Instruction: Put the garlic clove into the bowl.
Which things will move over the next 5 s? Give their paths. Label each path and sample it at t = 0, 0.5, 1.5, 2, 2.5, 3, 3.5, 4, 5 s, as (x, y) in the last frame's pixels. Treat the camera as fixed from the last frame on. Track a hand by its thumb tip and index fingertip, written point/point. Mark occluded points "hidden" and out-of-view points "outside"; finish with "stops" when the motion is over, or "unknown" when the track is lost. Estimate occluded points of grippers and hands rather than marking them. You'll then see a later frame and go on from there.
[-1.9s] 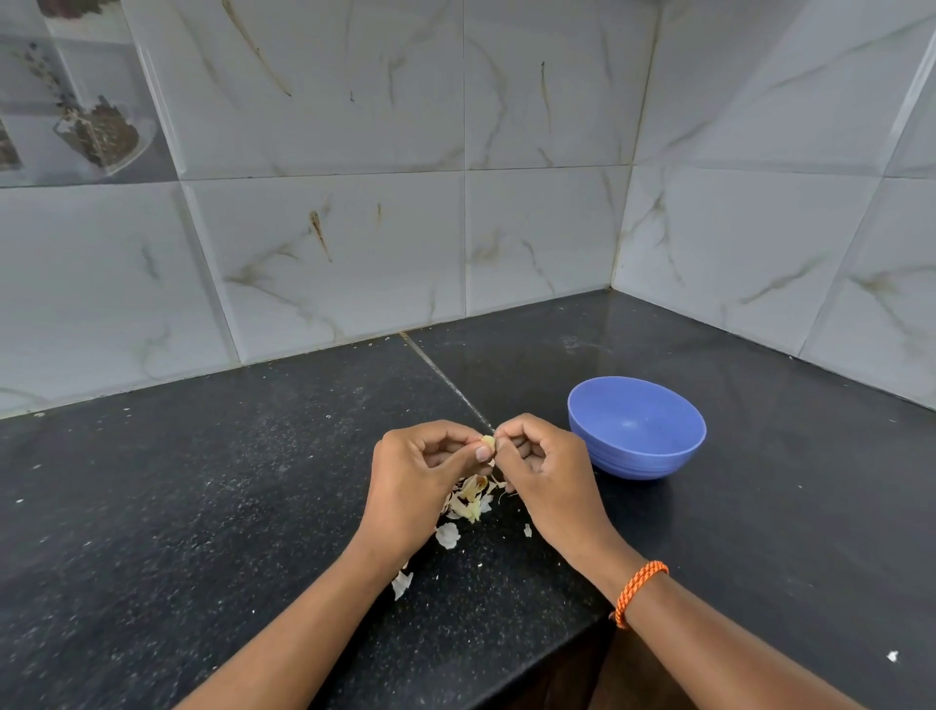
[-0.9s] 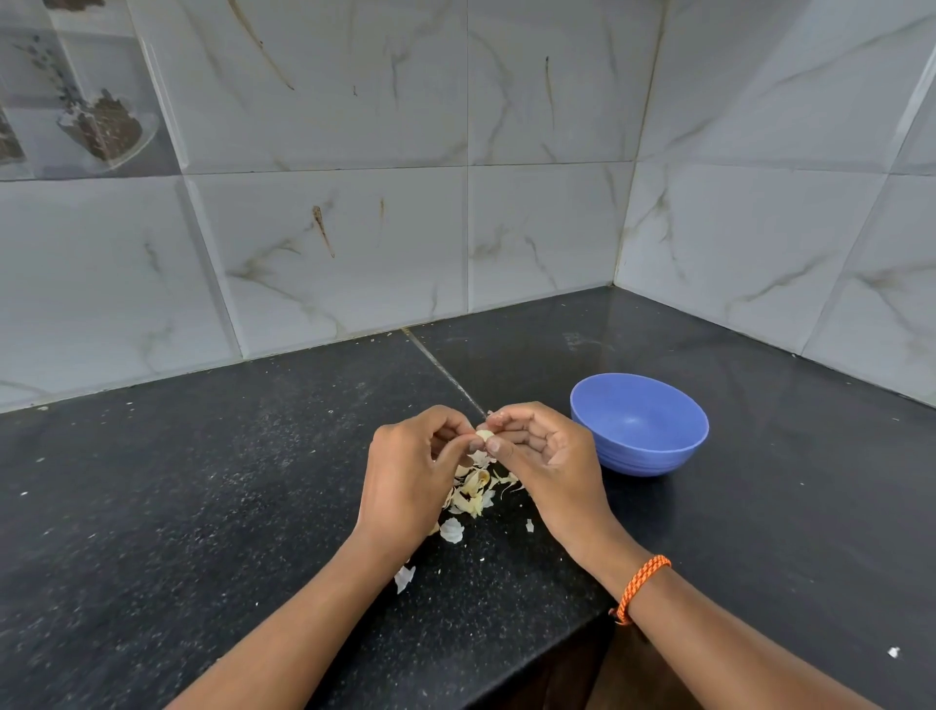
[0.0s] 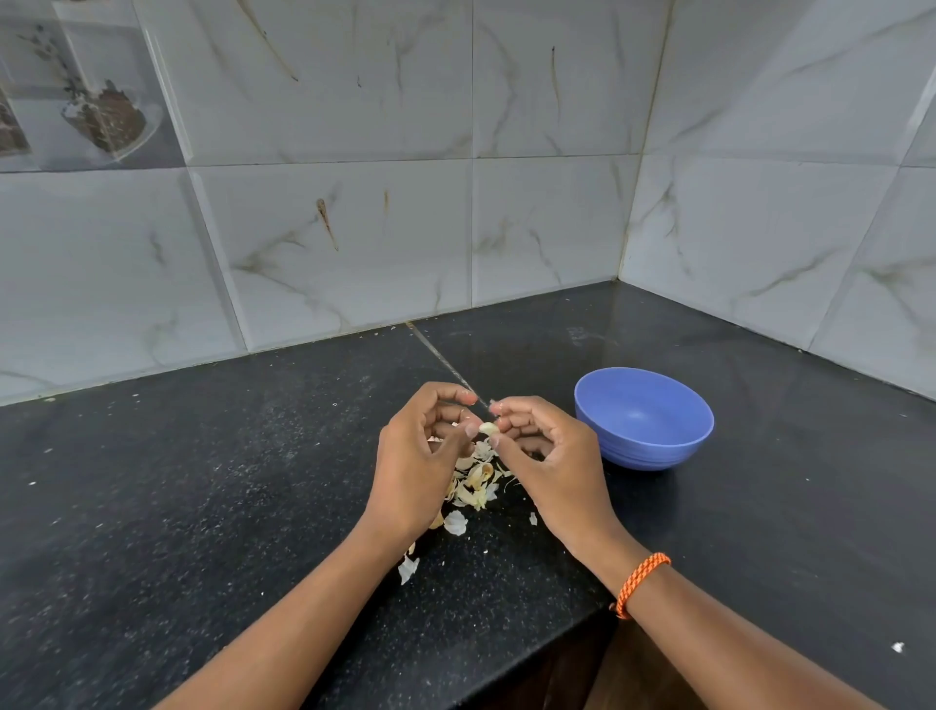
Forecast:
left hand: (473, 419)/(473, 400) (486, 426)/(463, 395) (491, 430)/(472, 392) (482, 434)/(464, 400) (479, 433)/(467, 401) (457, 424)/(455, 401) (479, 431)/(477, 413) (475, 420)/(484, 426) (474, 429)/(484, 430)

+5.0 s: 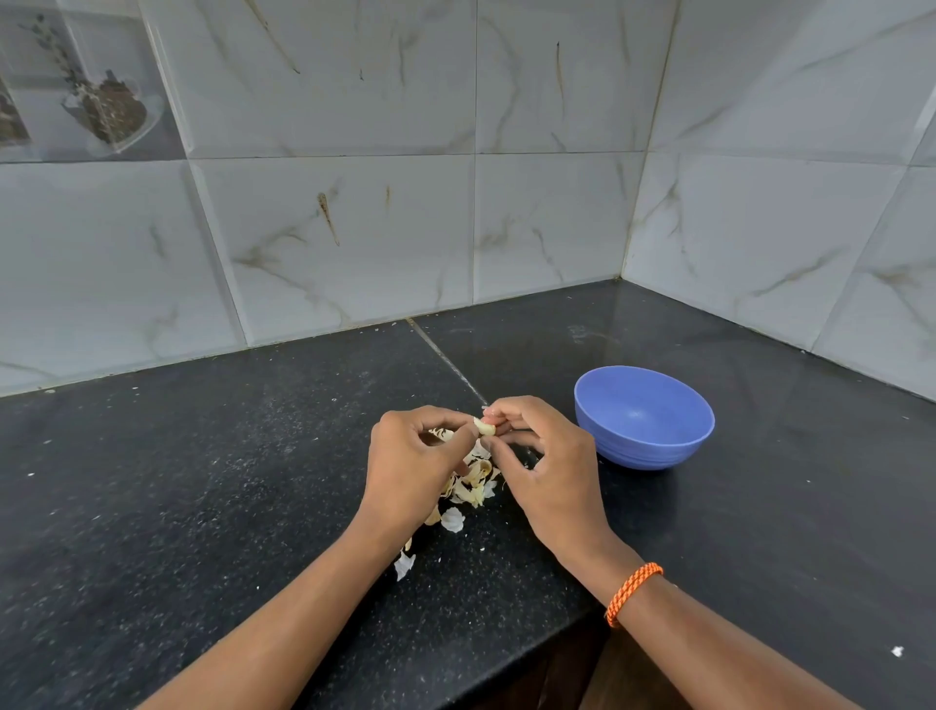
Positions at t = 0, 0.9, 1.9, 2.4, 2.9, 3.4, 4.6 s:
left hand: (473, 426)/(482, 427) (479, 426)/(480, 436) (472, 437)/(480, 428) (492, 440)/(484, 441) (478, 437)/(482, 444) (477, 419)/(484, 430) (479, 423)/(477, 420)
right hand: (488, 440)/(492, 408) (496, 428)/(493, 421) (515, 417)/(512, 424) (495, 434)/(491, 436) (492, 438)/(488, 438) (501, 432)/(492, 411) (494, 432)/(499, 428)

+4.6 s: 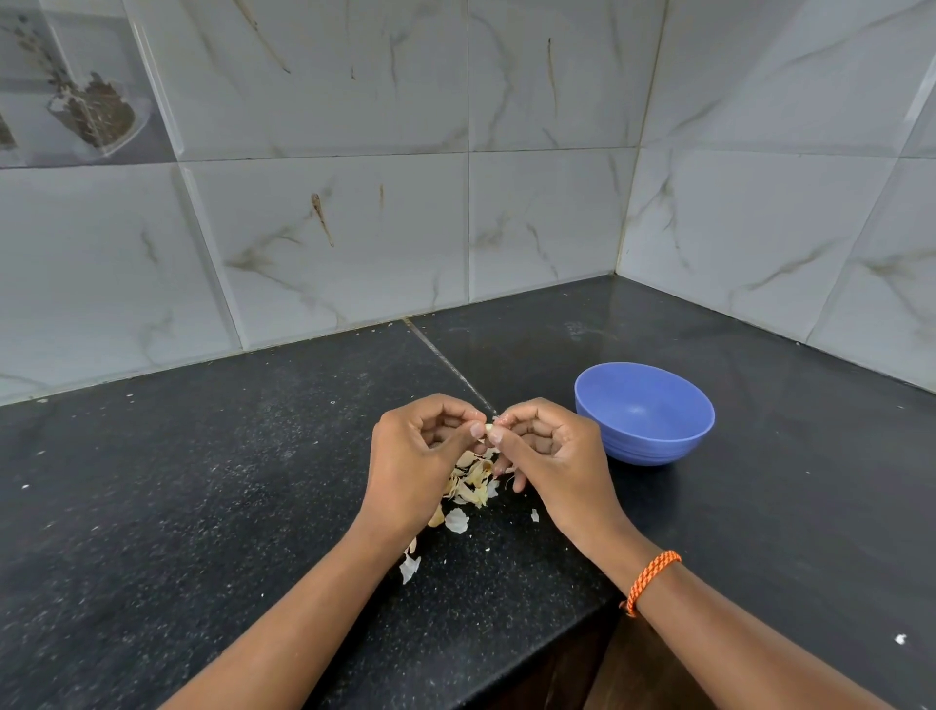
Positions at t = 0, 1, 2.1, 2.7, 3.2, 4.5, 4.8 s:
left hand: (480, 423)/(479, 420) (475, 427)/(488, 425) (478, 431)/(488, 431) (481, 430)/(491, 432) (482, 432)/(486, 441) (473, 429)/(477, 432) (474, 429)/(476, 423)
right hand: (497, 432)/(501, 428) (495, 438)/(491, 427) (494, 440)/(495, 431) (494, 438)/(493, 421) (492, 440)/(488, 430) (492, 441)/(493, 424) (488, 441)/(498, 404)

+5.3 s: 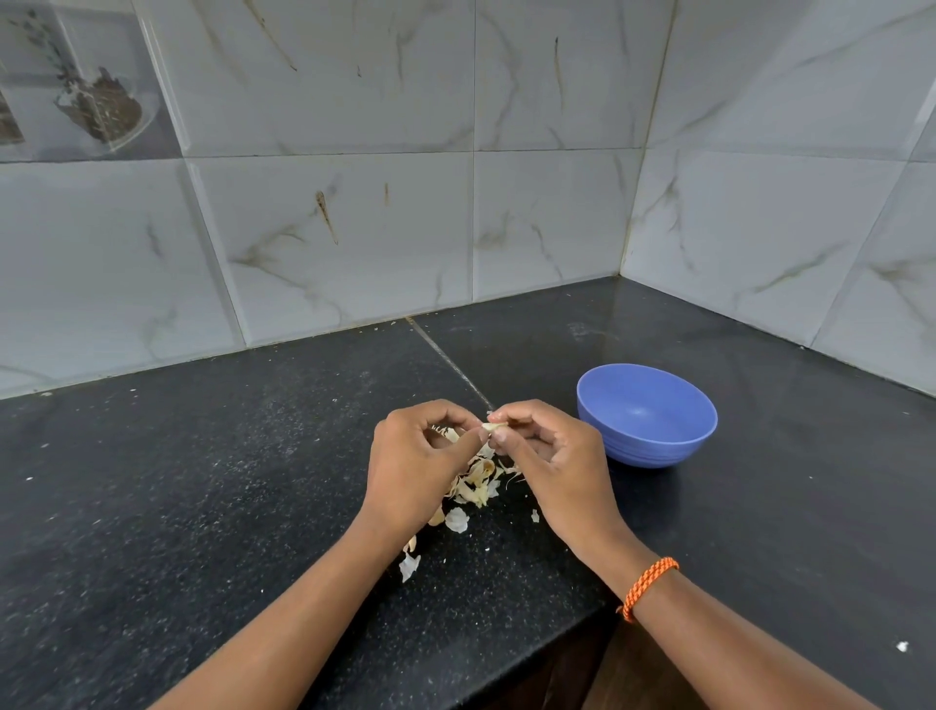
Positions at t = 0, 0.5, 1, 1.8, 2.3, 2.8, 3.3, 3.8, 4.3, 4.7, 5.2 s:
garlic clove: (494, 427) (516, 424) hidden hidden hidden hidden hidden hidden hidden hidden hidden
left hand: (483, 426)/(483, 431) (454, 427)/(461, 391) (448, 423)/(461, 400) (486, 435)/(485, 428) (491, 433)/(485, 434) (484, 431)/(482, 421) (489, 429)/(480, 410) (494, 429)/(473, 401) (499, 433)/(491, 387) (495, 434)/(487, 379) (494, 432)/(486, 377)
right hand: (499, 432)/(496, 415) (528, 414)/(508, 421) (525, 425)/(503, 430) (500, 438)/(495, 420) (500, 436)/(495, 426) (498, 433)/(504, 425) (489, 433)/(494, 404) (495, 432)/(496, 399) (491, 428)/(505, 393) (490, 427)/(508, 392) (493, 426)/(515, 392)

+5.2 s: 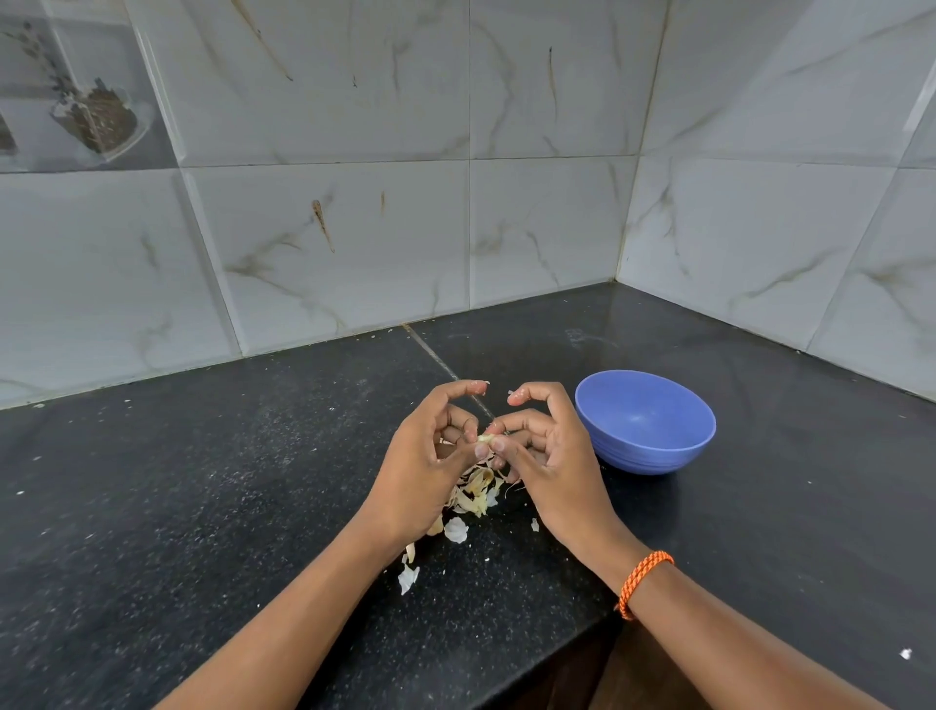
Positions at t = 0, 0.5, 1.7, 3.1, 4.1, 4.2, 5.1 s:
left hand: (492, 440)/(484, 386) (492, 447)/(476, 385) (473, 448)/(477, 387) (468, 448)/(486, 393) (468, 429)/(489, 409) (469, 420)/(477, 426) (470, 425)/(480, 425)
right hand: (492, 434)/(513, 400) (487, 440)/(507, 404) (491, 441)/(507, 402) (480, 450)/(500, 397) (487, 446)/(509, 395) (490, 444)/(510, 397) (488, 447)/(483, 425)

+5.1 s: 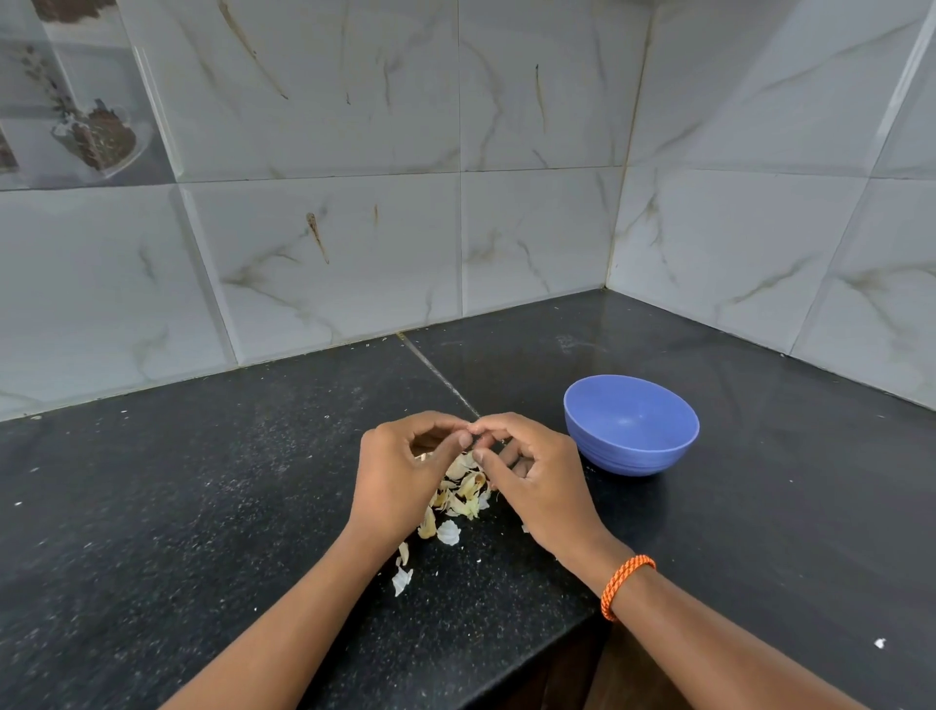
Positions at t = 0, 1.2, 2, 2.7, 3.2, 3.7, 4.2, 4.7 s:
garlic clove: (475, 444) (483, 435) (487, 430) (481, 436) (491, 429) (483, 443) stops
left hand: (461, 430)/(471, 430) (473, 434)/(472, 450) (477, 440)/(481, 433) (468, 443)/(476, 443) (462, 436)/(482, 425) (469, 437)/(470, 449) (469, 441)/(475, 440) (462, 443)/(455, 459)
right hand: (479, 451)/(474, 429) (489, 444)/(480, 424) (493, 432)/(487, 418) (487, 443)/(480, 429) (496, 435)/(489, 413) (484, 446)/(483, 432) stops

